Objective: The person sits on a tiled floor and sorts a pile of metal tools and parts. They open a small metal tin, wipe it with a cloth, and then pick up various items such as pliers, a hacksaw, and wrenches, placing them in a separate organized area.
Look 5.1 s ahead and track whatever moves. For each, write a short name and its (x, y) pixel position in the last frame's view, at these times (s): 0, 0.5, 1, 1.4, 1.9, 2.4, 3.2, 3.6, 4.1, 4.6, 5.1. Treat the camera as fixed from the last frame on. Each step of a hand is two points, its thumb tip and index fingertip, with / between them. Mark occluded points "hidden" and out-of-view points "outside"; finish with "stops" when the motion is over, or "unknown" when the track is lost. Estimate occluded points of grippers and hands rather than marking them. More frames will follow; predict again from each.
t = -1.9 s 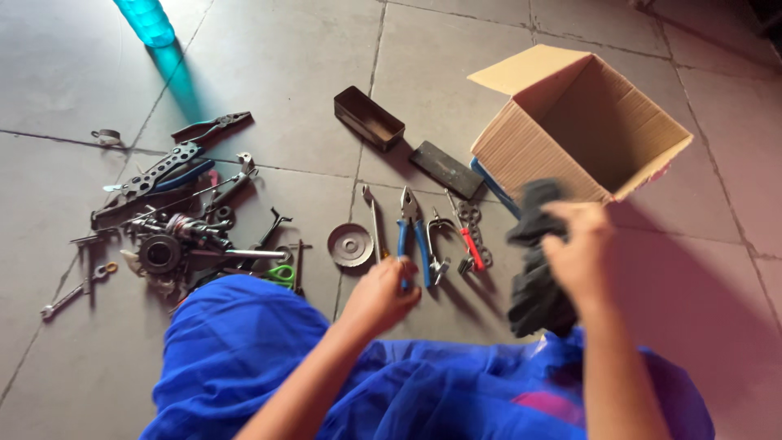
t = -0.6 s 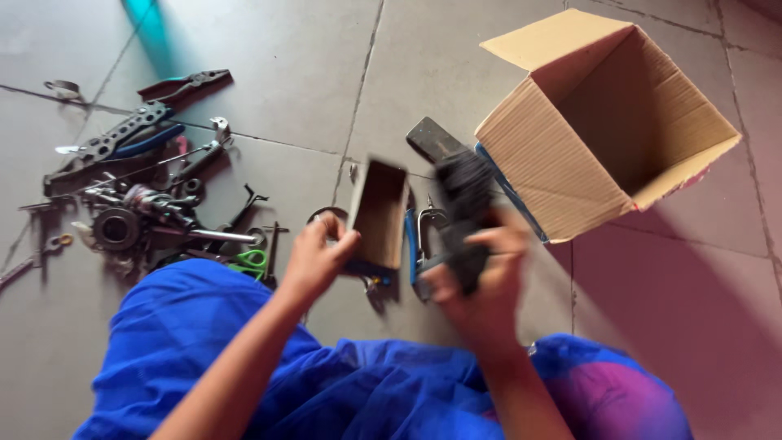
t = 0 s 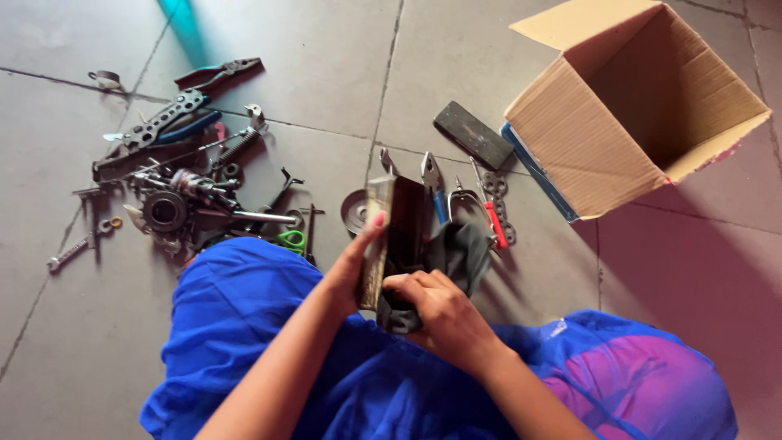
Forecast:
rectangular metal tin: (393, 238) (355, 227) (320, 200) (328, 191) (346, 211) (356, 216) (431, 232) (446, 232) (430, 238) (413, 236) (427, 238)
black cloth: (446, 266) (401, 248) (402, 266) (448, 180) (400, 238) (436, 250) (493, 226) (478, 229) (479, 230) (475, 240) (478, 244)
left hand: (375, 219)/(410, 226) (358, 209)/(393, 217) (343, 184)/(370, 185) (344, 171)/(353, 159) (366, 188)/(383, 197) (360, 189)/(377, 203) (388, 201)/(401, 218) (399, 203)/(403, 225) (384, 215)/(394, 235) (362, 255)/(361, 215) (385, 209)/(397, 224)
right hand: (403, 316)/(398, 285) (392, 222)/(403, 206) (386, 239)/(366, 216) (466, 171)/(468, 142) (389, 214)/(382, 183) (414, 292)/(384, 266) (463, 261)/(442, 226) (424, 256)/(423, 251) (435, 278)/(414, 264) (432, 291)/(407, 272) (430, 271)/(412, 247)

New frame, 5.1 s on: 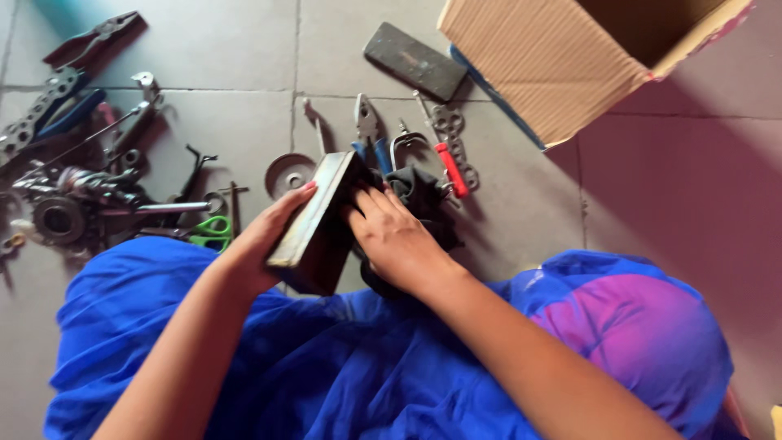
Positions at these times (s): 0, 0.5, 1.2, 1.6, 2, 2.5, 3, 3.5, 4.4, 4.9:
rectangular metal tin: (320, 224) (316, 231) (342, 235) (355, 221) (378, 223) (342, 199) (375, 217) (359, 198) (351, 181) (319, 201)
black cloth: (415, 214) (384, 230) (413, 225) (415, 223) (415, 225) (471, 203) (454, 241) (438, 238) (430, 217) (398, 232)
left hand: (305, 188)/(328, 202) (296, 196)/(324, 211) (320, 207)/(346, 212) (335, 209)/(354, 195) (362, 217)/(361, 177) (315, 182)/(347, 188) (345, 189)/(368, 192) (328, 179)/(356, 187) (325, 174)/(349, 181) (278, 208)/(317, 203)
right hand: (365, 251)/(339, 229) (388, 235)/(366, 222) (435, 203)/(418, 182) (428, 194)/(429, 188) (411, 225)/(390, 205) (487, 179)/(482, 135) (426, 233)/(410, 229) (414, 226)/(396, 210) (400, 218)/(383, 206) (428, 250)/(399, 228)

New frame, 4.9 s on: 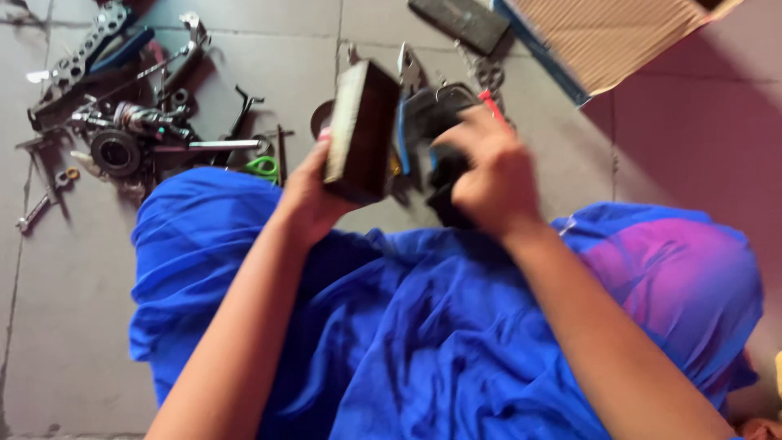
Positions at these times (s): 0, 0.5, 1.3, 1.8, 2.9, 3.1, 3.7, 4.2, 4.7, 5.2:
rectangular metal tin: (362, 132) (384, 129) (343, 120) (345, 85) (342, 0) stops
flat metal tin lid: (459, 20) (459, 20) (459, 20) (459, 20) (459, 20) (459, 20) (462, 29) (390, 82) (384, 163) (373, 141)
black cloth: (442, 153) (453, 147) (508, 146) (503, 186) (499, 214) (533, 202) (507, 180) (527, 156) (464, 187) (444, 209)
left hand: (324, 137)/(359, 136) (342, 123)/(377, 132) (305, 128)/(345, 125) (313, 95)/(351, 91) (328, 27)/(321, 36) (339, 53)/(328, 36) (449, 45)/outside (365, 59)/(403, 90) (361, 142)/(410, 161) (346, 133)/(390, 155)
right hand: (471, 170)/(444, 149) (438, 168)/(417, 157) (551, 108)/(538, 88) (518, 165)/(502, 156) (515, 186)/(508, 188) (566, 167)/(554, 164) (527, 142)/(510, 136) (542, 88)/(528, 69) (397, 165)/(386, 138) (424, 162)/(422, 147)

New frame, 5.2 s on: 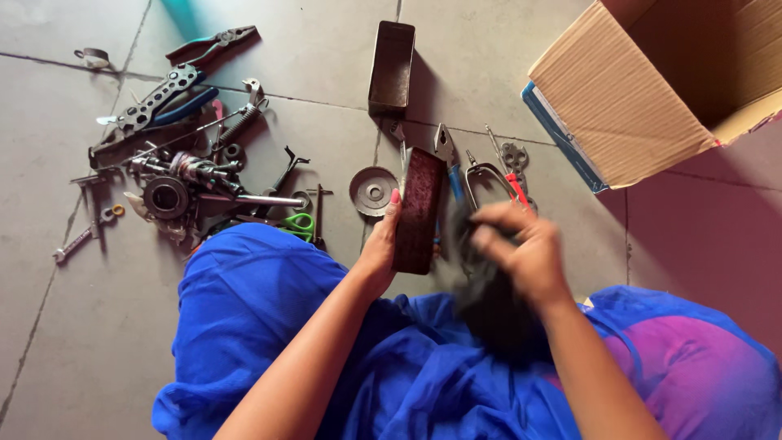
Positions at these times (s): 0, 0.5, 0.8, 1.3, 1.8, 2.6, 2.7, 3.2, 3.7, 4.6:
flat metal tin lid: (419, 210) (440, 211) (423, 212) (405, 204) (442, 214) (484, 214) (477, 219) (466, 207) (466, 132) (462, 77)
black cloth: (491, 291) (498, 269) (507, 269) (504, 254) (503, 264) (518, 281) (519, 263) (525, 249) (573, 243) (725, 254)
left hand: (393, 199)/(430, 222) (419, 215)/(441, 234) (397, 204)/(427, 221) (382, 200)/(415, 209) (425, 222)/(431, 248) (463, 256)/(441, 168) (471, 258)/(450, 171) (446, 192)/(461, 186) (452, 120)/(471, 129) (455, 84)/(447, 94)
right hand: (474, 241)/(473, 226) (440, 239)/(446, 223) (442, 272)/(431, 260) (440, 267)/(425, 251) (443, 239)/(453, 220) (525, 209)/(508, 180) (525, 214)/(512, 189) (549, 233)/(557, 220) (628, 194)/(631, 174) (718, 224)/(717, 207)

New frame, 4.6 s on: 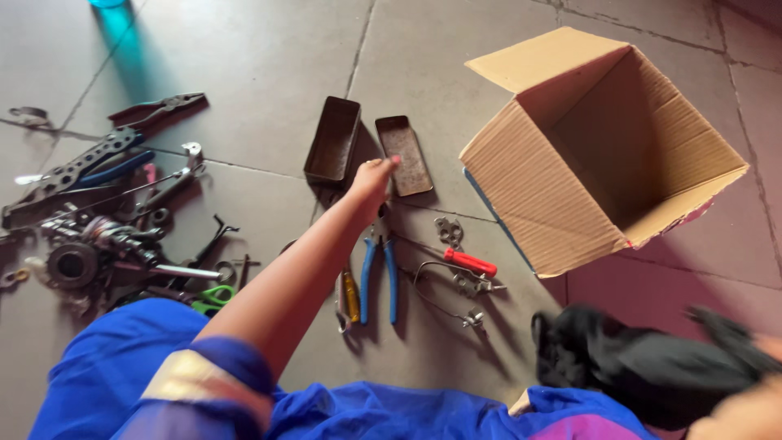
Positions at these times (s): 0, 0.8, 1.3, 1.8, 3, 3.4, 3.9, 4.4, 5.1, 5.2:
rectangular metal tin: (332, 141) (332, 141) (332, 141) (331, 128) (339, 119) stops
black cloth: (648, 364) (543, 353) stops
long ring wrench: (340, 299) (335, 267) (252, 219) (245, 199) (313, 295) stops
multi-hole flat spanner: (81, 166) (81, 166) (81, 166) (81, 166) (81, 166) (81, 166) (85, 171) (285, 225) (316, 283) (319, 268)
left hand: (398, 161)/(393, 168) (339, 306)/(328, 301) (282, 256)/(274, 248) (263, 234)/(258, 231) (235, 209)/(238, 216) (22, 223)/(19, 210) (28, 209)/(25, 199) (53, 198)/(49, 188) (301, 295)/(308, 281) (324, 297)/(330, 286)
right hand: (637, 333)/(636, 314) (535, 349)/(536, 340) (458, 330)/(458, 311) (315, 180)/(317, 151) (345, 299)/(350, 285) (188, 216)/(175, 197) (112, 153)/(107, 150) (282, 243)/(301, 235) (369, 320)/(379, 316) (395, 332)/(401, 324)

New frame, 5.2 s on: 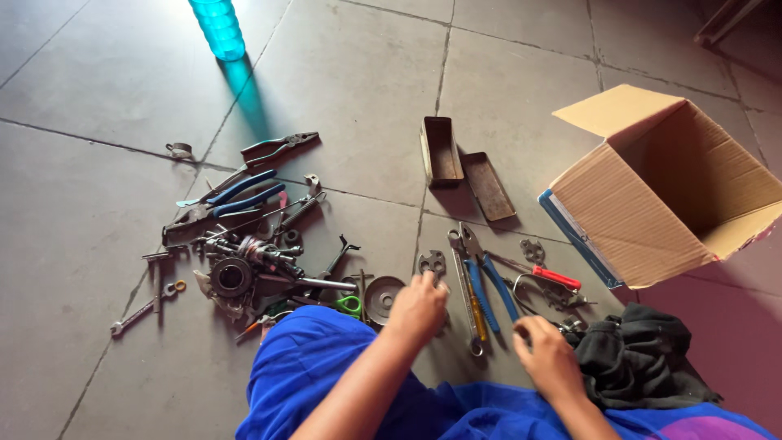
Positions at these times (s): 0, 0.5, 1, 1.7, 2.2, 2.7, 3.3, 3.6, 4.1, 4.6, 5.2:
long ring wrench: (466, 293) (466, 293) (466, 293) (466, 293) (466, 293) (457, 274) (454, 274) (451, 278) (483, 318) (467, 326) (467, 326)
blue-handled pliers: (479, 268) (479, 268) (479, 268) (479, 268) (479, 268) (479, 268) (486, 273) (502, 297) (503, 304) (496, 281) (442, 258)
multi-hole flat spanner: (433, 275) (429, 266) (413, 237) (403, 240) stops
second multi-hole flat spanner: (535, 259) (535, 259) (540, 257) (497, 206) (410, 239) stops
yellow-handled screwdriver: (478, 313) (478, 313) (478, 313) (478, 313) (478, 313) (478, 313) (484, 327) (488, 346) (488, 346) (488, 346) hidden
left hand: (439, 301)/(442, 292) (450, 324)/(453, 272) (420, 278)/(416, 241) (395, 269)/(380, 237) (392, 264)/(383, 236) (467, 314)/(458, 298) (458, 313)/(440, 311) (454, 319)/(440, 314) (487, 358)/(476, 357) (441, 280)/(429, 278) (447, 292)/(425, 261)
right hand: (512, 332)/(515, 326) (554, 301)/(569, 276) (545, 263)/(559, 258) (497, 220)/(511, 206) (412, 230)/(422, 220) (500, 311)/(505, 300) (489, 321)/(485, 309) (500, 349)/(503, 336) (494, 344)/(522, 298) (480, 314)/(517, 280) (471, 321)/(494, 296)

